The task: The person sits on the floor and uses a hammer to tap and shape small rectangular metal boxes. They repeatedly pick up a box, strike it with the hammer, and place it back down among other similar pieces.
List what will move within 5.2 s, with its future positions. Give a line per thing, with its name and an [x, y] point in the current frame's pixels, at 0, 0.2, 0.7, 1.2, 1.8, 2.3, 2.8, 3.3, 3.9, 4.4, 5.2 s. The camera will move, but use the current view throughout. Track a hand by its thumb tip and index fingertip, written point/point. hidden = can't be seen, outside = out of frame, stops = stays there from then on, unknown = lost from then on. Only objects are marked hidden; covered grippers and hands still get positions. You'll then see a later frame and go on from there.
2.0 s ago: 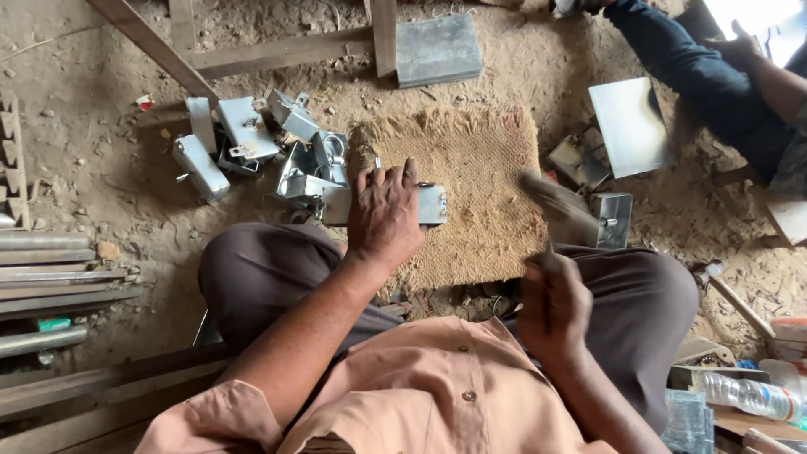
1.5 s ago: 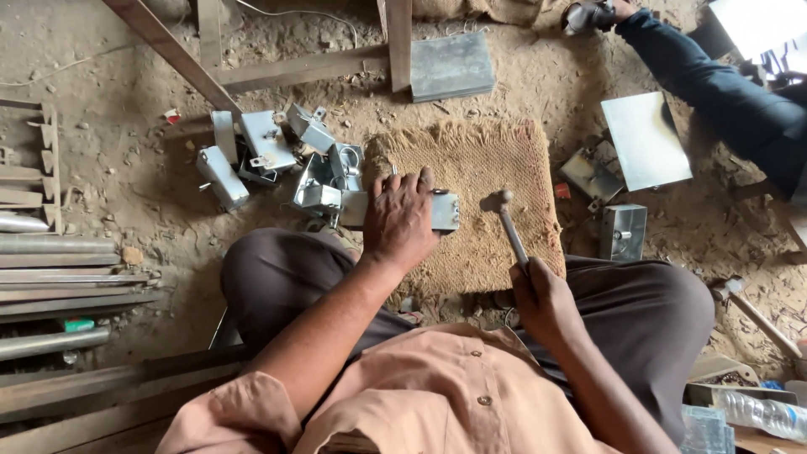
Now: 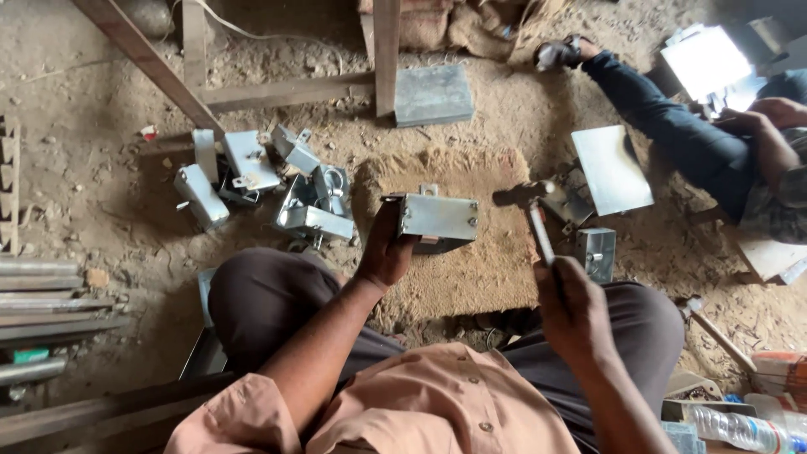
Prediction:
small ball-peen hammer with metal handle: [540, 233] [661, 237] [570, 224] [673, 236] [492, 222] stops
rectangular metal box with tab and pin: [438, 221] [436, 221] [441, 222] [442, 232] [439, 228] [424, 221] [418, 219] [421, 220] [420, 220] [416, 221] [428, 212]
left hand: [420, 223]/[420, 204] [417, 223]/[420, 204] [421, 225]/[425, 205] [421, 232]/[423, 207] [426, 243]/[423, 213] [433, 240]/[416, 210] [429, 239]/[412, 209] [430, 241]/[412, 207] [431, 240]/[411, 209] [423, 244]/[407, 212] [434, 235]/[420, 211]
right hand: [539, 273]/[540, 281] [615, 277]/[595, 285] [559, 262]/[567, 276] [610, 262]/[606, 264] [481, 244]/[483, 241] [637, 216]/[736, 210] [634, 214]/[733, 207] [639, 221]/[742, 210] [641, 225]/[744, 215] [670, 218]/[728, 236] [703, 234]/[696, 234]

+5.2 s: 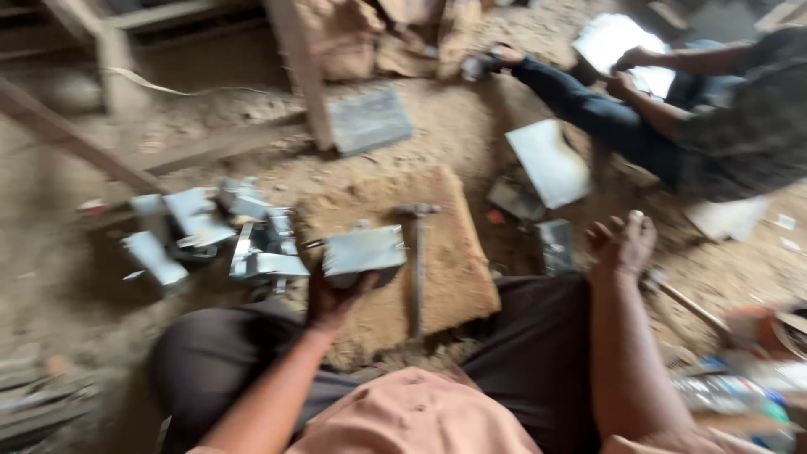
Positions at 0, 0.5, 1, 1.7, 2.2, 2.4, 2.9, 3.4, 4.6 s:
small ball-peen hammer with metal handle: [417, 259] [418, 268] [445, 252] [463, 245] [432, 270] [433, 263] [436, 267] [455, 268] [437, 270]
rectangular metal box with tab and pin: [363, 252] [372, 221] [377, 227] [375, 229] [378, 221] [368, 212] [248, 240] [286, 224] [176, 305]
left hand: [373, 276]/[357, 252] [368, 249]/[340, 216] [358, 240]/[357, 219] [360, 239]/[357, 206] [392, 239]/[360, 202] [365, 239]/[332, 210] [219, 248]/[240, 247] [242, 245]/[267, 245] [316, 237]/[325, 247]
right hand: [638, 215]/[634, 215] [412, 296]/[431, 289] [462, 277]/[459, 285] [466, 281]/[465, 277] [437, 294]/[440, 310] [441, 288]/[444, 298] [451, 287]/[458, 299] [476, 288]/[482, 298] [463, 288]/[468, 301]

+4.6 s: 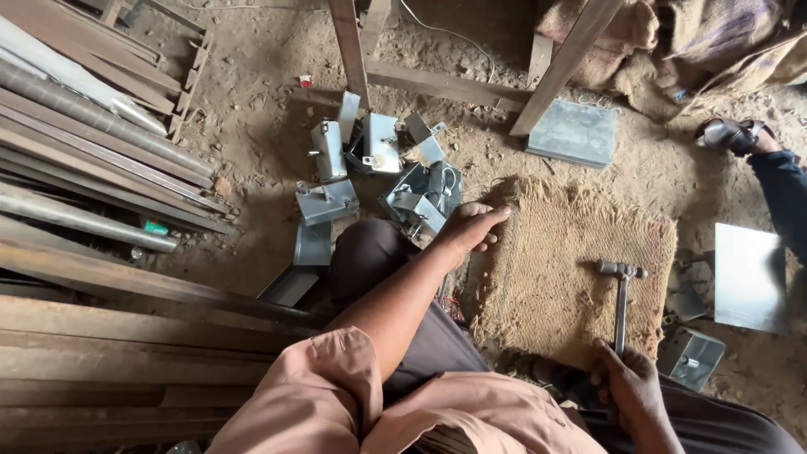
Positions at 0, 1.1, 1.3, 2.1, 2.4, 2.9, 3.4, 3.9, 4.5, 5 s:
small ball-peen hammer with metal handle: [620, 315] [701, 325] stops
left hand: [508, 212]/[501, 226] [615, 308]/[628, 269] [607, 302]/[623, 268] [606, 309]/[618, 272] [609, 308]/[619, 273] [609, 307]/[620, 272] [610, 305]/[622, 271] [622, 298]/[618, 259] [537, 305]/[536, 294] [548, 298]/[540, 293]
right hand: [599, 344]/[597, 359] [803, 428]/[791, 435] [749, 406]/[754, 414] [734, 405]/[746, 417] [737, 410]/[746, 422] [738, 410]/[746, 422] [737, 408]/[744, 421] [739, 391]/[738, 401] [623, 295]/[587, 284] [575, 310]/[581, 302]

